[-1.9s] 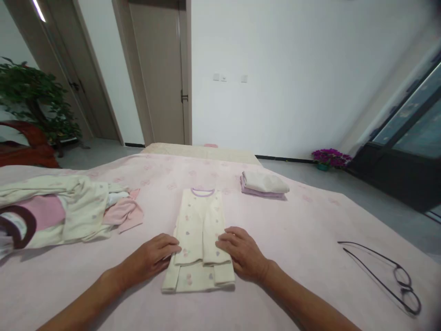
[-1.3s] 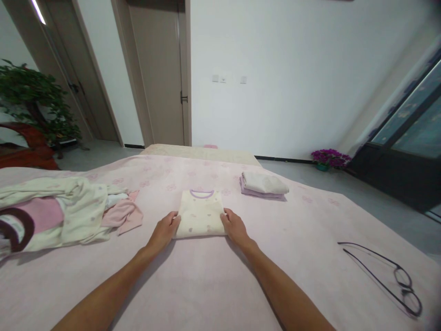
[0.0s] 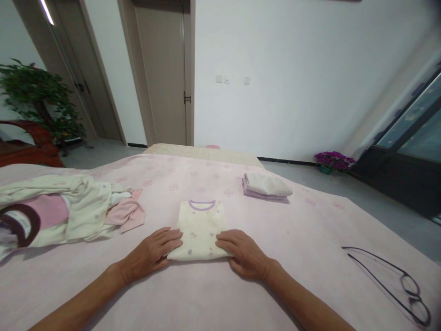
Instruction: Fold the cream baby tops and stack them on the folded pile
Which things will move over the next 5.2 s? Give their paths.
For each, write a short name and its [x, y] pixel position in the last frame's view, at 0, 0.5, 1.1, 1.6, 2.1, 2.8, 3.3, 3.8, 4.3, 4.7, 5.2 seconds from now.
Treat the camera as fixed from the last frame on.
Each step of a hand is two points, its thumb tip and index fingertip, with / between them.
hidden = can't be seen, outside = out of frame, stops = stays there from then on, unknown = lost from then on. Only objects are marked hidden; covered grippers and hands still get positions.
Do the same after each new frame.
cream baby top with lilac collar: [201, 232] [203, 224] [204, 217] [202, 217] [203, 218] [200, 227] [191, 225] [193, 226] [193, 227] [200, 227] [199, 228]
left hand: [171, 253]/[185, 242] [178, 227]/[181, 228] [183, 215]/[179, 203] [185, 219]/[182, 209] unknown
right hand: [234, 257]/[216, 243] [231, 228]/[225, 226] [226, 211]/[227, 203] [222, 215]/[220, 206] [225, 218]/[227, 218] [240, 218]/[232, 211] [232, 217]/[229, 219] [226, 217]/[226, 218] [228, 214]/[226, 210] [222, 218]/[219, 214] [222, 217]/[222, 208]

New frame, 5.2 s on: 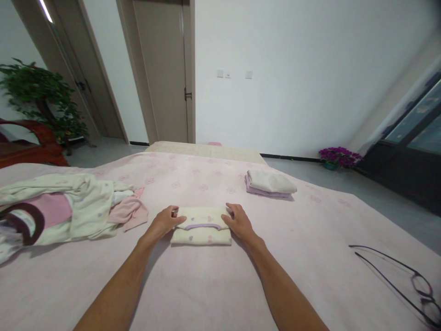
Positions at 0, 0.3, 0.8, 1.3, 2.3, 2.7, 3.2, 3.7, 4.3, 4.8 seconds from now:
cream baby top with lilac collar: [202, 226] [202, 227] [202, 224] [207, 216] [216, 220] [245, 190] [259, 184] [271, 178] [278, 179] [273, 180]
left hand: [185, 217]/[179, 209] [189, 219]/[188, 214] [185, 218]/[186, 211] [181, 222]/[188, 218] [198, 231]/[205, 228] [199, 226]/[204, 218] [200, 226]/[206, 223] [200, 227]/[206, 228] [201, 227]/[207, 228] [197, 224]/[204, 222]
right hand: [225, 216]/[225, 207] [225, 218]/[225, 210] [226, 218]/[225, 212] [236, 219]/[230, 214] unknown

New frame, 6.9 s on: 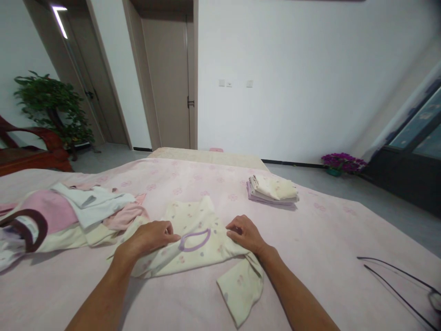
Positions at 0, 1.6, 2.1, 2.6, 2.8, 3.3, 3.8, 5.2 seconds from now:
cream long-sleeved baby top with lilac collar: [196, 239] [211, 248] [216, 249] [215, 252] [215, 251] [215, 251] [215, 251] [211, 250]
left hand: [177, 237]/[170, 238] [180, 201]/[180, 202] [212, 220]/[212, 209] [213, 221]/[213, 209] [213, 221]/[213, 209] [213, 221]/[213, 209] [213, 221]/[213, 209] [182, 200]/[186, 197]
right hand: [229, 232]/[229, 231] [245, 201]/[249, 207] [269, 216]/[269, 219] unknown

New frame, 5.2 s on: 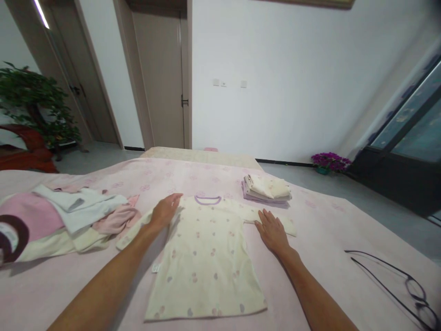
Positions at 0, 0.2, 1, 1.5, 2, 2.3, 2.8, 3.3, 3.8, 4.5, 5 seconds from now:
left hand: [177, 201]/[181, 197] [146, 205]/[147, 207] [139, 225]/[132, 228] [124, 210]/[126, 202] [160, 227]/[164, 215] unknown
right hand: [258, 223]/[260, 213] [258, 223]/[260, 213] [258, 223]/[260, 213] [257, 222]/[260, 213] [258, 223]/[260, 213] [258, 222]/[260, 213] [259, 222]/[260, 213] [248, 207]/[246, 205] [228, 199]/[232, 200] [219, 241]/[215, 223] [222, 288]/[212, 254]

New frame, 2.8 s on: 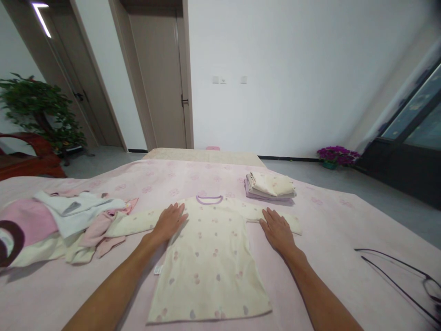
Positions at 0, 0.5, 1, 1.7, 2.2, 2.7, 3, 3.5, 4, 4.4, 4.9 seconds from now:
left hand: [185, 216]/[183, 206] [184, 219]/[184, 208] [184, 219]/[184, 207] [184, 218]/[185, 208] [200, 279]/[209, 251] [184, 287]/[198, 277] [200, 219]/[200, 208] [188, 221]/[188, 207] [139, 221]/[143, 216] [126, 216]/[126, 213] [180, 233]/[182, 232]
right hand: [262, 221]/[263, 211] [250, 205]/[248, 204] [230, 198]/[233, 199] [221, 242]/[216, 223] [223, 291]/[213, 256] [223, 306]/[210, 293] [207, 222]/[207, 209] [224, 212]/[229, 201] [225, 213]/[229, 201] [226, 212]/[229, 202] [225, 215]/[221, 213]

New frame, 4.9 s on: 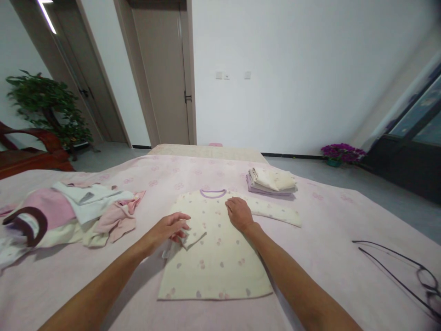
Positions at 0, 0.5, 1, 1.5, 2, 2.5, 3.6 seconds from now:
cream long-sleeved baby top with lilac collar: [213, 240] [213, 245] [221, 241] [221, 242] [222, 242] [222, 232] [223, 238]
left hand: [187, 221]/[189, 221] [169, 273]/[162, 275] [189, 269]/[192, 265] [194, 214]/[194, 209] [205, 208]/[204, 204] [206, 196]/[202, 203] [208, 206]/[202, 195]
right hand: [229, 207]/[225, 205] [200, 230]/[200, 229] [232, 184]/[230, 182] [220, 200]/[214, 197] [222, 202]/[215, 197] [201, 257]/[193, 254] [189, 296]/[186, 284]

